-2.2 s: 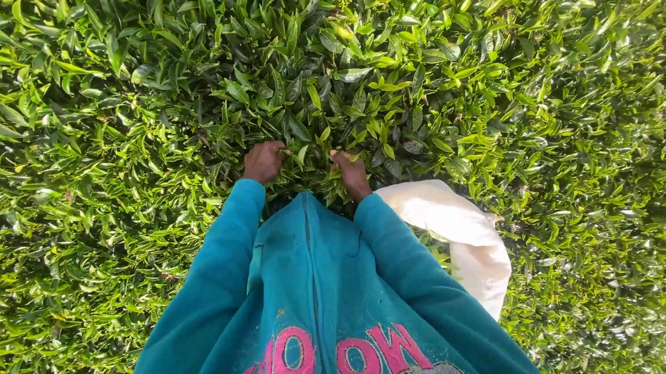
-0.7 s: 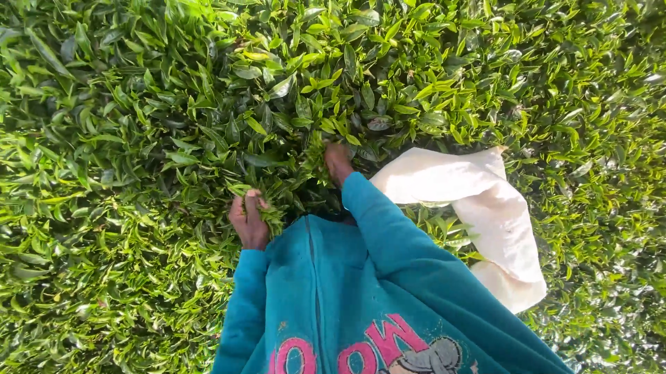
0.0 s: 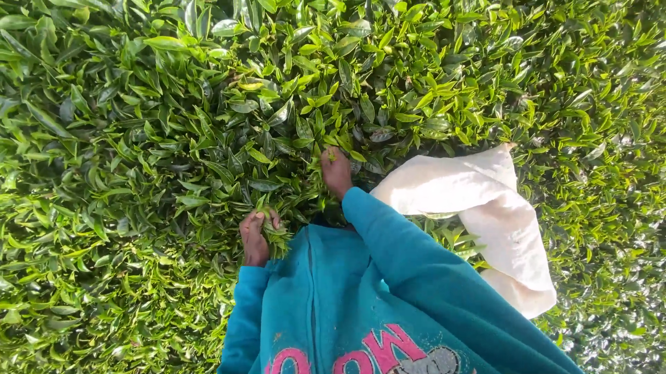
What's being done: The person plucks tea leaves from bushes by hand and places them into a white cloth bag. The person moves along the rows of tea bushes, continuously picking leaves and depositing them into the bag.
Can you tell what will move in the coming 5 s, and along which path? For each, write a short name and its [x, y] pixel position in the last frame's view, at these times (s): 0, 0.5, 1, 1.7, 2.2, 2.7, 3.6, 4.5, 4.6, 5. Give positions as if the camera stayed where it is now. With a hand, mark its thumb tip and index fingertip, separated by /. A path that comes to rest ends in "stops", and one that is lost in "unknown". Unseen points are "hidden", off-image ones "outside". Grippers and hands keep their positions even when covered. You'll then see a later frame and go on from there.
bunch of plucked tea leaves: [275, 235] [267, 185] [249, 154] [251, 153] [264, 141] [300, 141] [290, 145] [274, 125] [270, 121] [278, 119]
bunch of plucked tea leaves: [319, 164] [323, 156] [340, 183] [338, 162] [327, 153] [328, 137] [327, 123] [323, 164] [314, 165] [322, 161]
left hand: [264, 212]/[273, 226] [275, 158]/[283, 170] [254, 128]/[264, 141] [259, 123]/[256, 142] [271, 106]/[277, 122] [318, 118]/[307, 121] [303, 126]/[300, 130] [269, 90]/[271, 100] [272, 90]/[275, 103] [290, 97]/[283, 96]
right hand: [327, 150]/[324, 150] [316, 145]/[327, 145] [345, 166]/[340, 174] [356, 142]/[353, 150] [337, 139]/[332, 142] [337, 125]/[335, 127] [336, 106]/[332, 113] [327, 141]/[326, 147] [315, 142]/[316, 152] [330, 144]/[322, 150]

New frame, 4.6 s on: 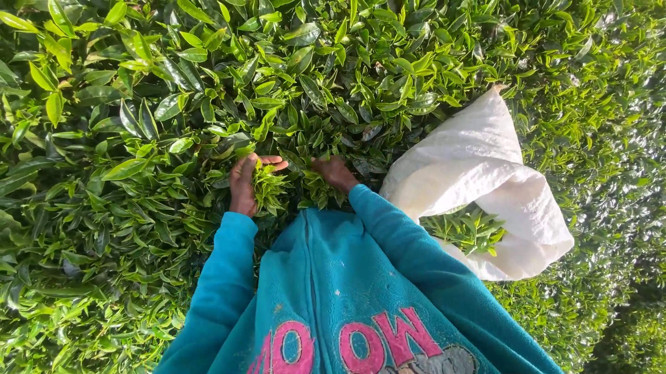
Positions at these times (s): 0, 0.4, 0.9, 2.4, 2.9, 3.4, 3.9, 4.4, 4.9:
bunch of plucked tea leaves: [268, 186] [274, 176] [305, 150] [317, 219] [327, 219] [321, 215] [315, 217] [315, 220] [317, 224]
bunch of plucked tea leaves: [317, 183] [330, 190] [343, 190] [371, 179] [383, 137] [378, 126] [378, 106] [403, 106] [419, 87]
left hand: [255, 154]/[265, 165] [275, 149]/[267, 149] [310, 124]/[304, 137] [322, 202]/[319, 205] [327, 198]/[329, 199] [323, 193]/[321, 194] [321, 201]/[316, 203] [320, 201]/[317, 205] [321, 204]/[319, 208]
right hand: [309, 162]/[313, 166] [331, 171]/[325, 178] [344, 173]/[338, 172] [368, 141]/[364, 164] [406, 121]/[396, 130] [391, 113]/[385, 118] [389, 93]/[395, 91] [397, 124]/[412, 111] [451, 78]/[431, 93]

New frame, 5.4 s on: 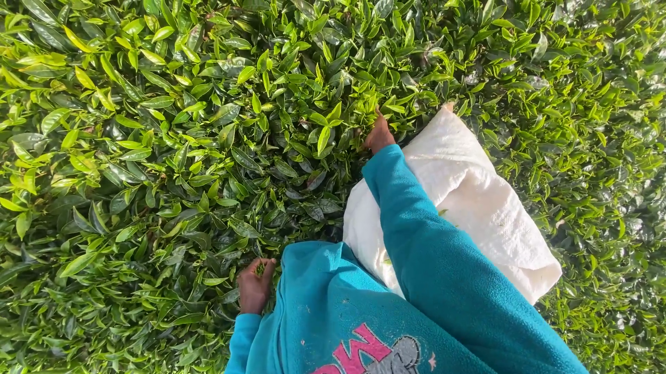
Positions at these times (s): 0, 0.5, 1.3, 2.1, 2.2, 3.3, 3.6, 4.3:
bunch of plucked tea leaves: [270, 279] [272, 281] [277, 277] [284, 276] [285, 272] [266, 266] [268, 264] [267, 274]
bunch of plucked tea leaves: [362, 116] [363, 139] [345, 107] [329, 137] [330, 139] [301, 167] [278, 132] [278, 85]
left hand: [273, 260]/[276, 265] [273, 259]/[276, 264] [278, 257]/[280, 264] [284, 257]/[286, 262] [286, 256]/[287, 261] [248, 244]/[262, 248] stops
right hand: [378, 104]/[376, 113] [367, 123]/[377, 128] [348, 94]/[359, 86] [334, 129]/[330, 133] [339, 130]/[335, 131] [281, 163]/[279, 144] [269, 127]/[274, 126] [287, 79]/[286, 79]

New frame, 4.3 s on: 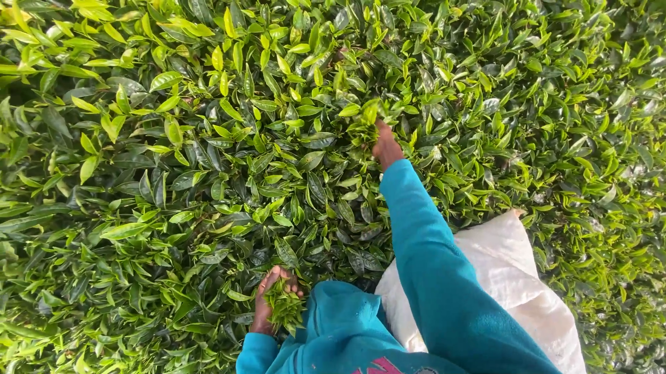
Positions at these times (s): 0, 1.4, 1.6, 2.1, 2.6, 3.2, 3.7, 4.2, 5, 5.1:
bunch of plucked tea leaves: [284, 306] [289, 295] [287, 295] [290, 293] [289, 289] [290, 282] [296, 275] stops
bunch of plucked tea leaves: [365, 130] [298, 127] [315, 88] [318, 83] [284, 73] [250, 80] [263, 94] [245, 95] [213, 69] [204, 83]
left hand: [277, 268]/[285, 277] [283, 270]/[292, 277] [281, 271]/[291, 282] [285, 272]/[293, 283] [284, 268]/[293, 278] [288, 264]/[295, 274] [290, 258]/[298, 264] [285, 258]/[294, 269] [290, 260]/[300, 262] [289, 258]/[299, 262]
right hand: [376, 129]/[374, 128] [309, 102]/[304, 105] [343, 69]/[339, 87] [318, 71]/[339, 73] [290, 45]/[296, 57] [263, 40]/[264, 68] [256, 70]/[284, 68] [235, 74]/[246, 79] [205, 41]/[204, 39] [190, 53]/[185, 30]

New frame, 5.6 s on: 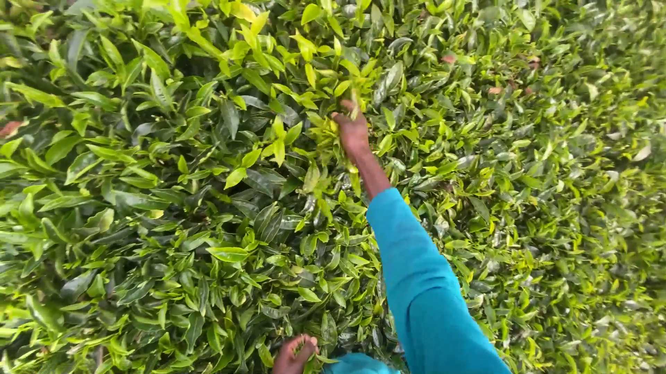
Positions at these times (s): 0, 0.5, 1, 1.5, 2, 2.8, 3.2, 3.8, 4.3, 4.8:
bunch of plucked tea leaves: [313, 362] [308, 363] [299, 360] [299, 361] [296, 363] [292, 362] [283, 365] outside [291, 373] outside
bunch of plucked tea leaves: [332, 138] [317, 171] [289, 170] [275, 196] [243, 195] [197, 199] [218, 219] [169, 189] [151, 198] [260, 281]
left hand: [314, 336]/[319, 350] [313, 330]/[308, 326] [301, 330]/[295, 324] [299, 329]/[296, 323] [299, 336]/[304, 343] [294, 339]/[300, 337] [288, 341]/[297, 341] [289, 346]/[293, 361] [293, 346]/[297, 361] [297, 344]/[296, 361]
right hand: [339, 111]/[340, 104] [305, 137]/[304, 141] [301, 143]/[294, 148] [279, 158]/[284, 166] [254, 172]/[256, 175] [196, 175]/[204, 153] [223, 184]/[244, 180] [169, 156]/[177, 139] [147, 164]/[135, 134] [268, 231]/[262, 229]

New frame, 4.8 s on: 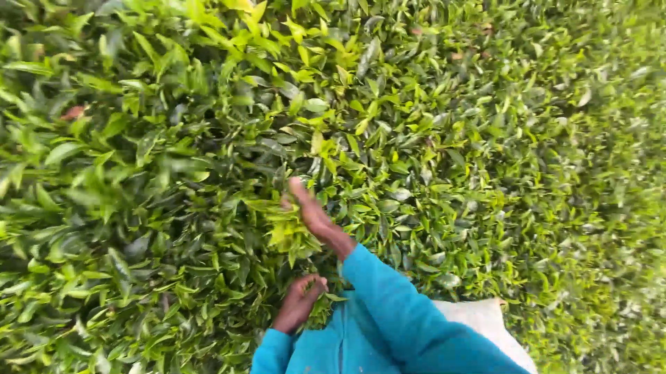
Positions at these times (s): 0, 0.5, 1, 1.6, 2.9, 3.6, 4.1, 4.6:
bunch of plucked tea leaves: [319, 308] [317, 309] [319, 307] [320, 306] [321, 305] [319, 302] [317, 303] [317, 235]
bunch of plucked tea leaves: [290, 230] [311, 175] [311, 176] [334, 206] [331, 157] [342, 150] [338, 151] [340, 178]
left hand: [327, 279]/[327, 293] [323, 281]/[325, 294] [326, 279]/[327, 292] [328, 275]/[319, 274] [329, 278]/[329, 287] [329, 278]/[329, 290] [325, 280]/[325, 287] [315, 206]/[318, 216]
right hand: [294, 184]/[283, 191] [322, 162]/[317, 163] [318, 157]/[328, 147] [338, 183]/[337, 165] [345, 133]/[337, 141] [368, 127]/[360, 143] [349, 141]/[368, 130] [353, 158]/[354, 163]

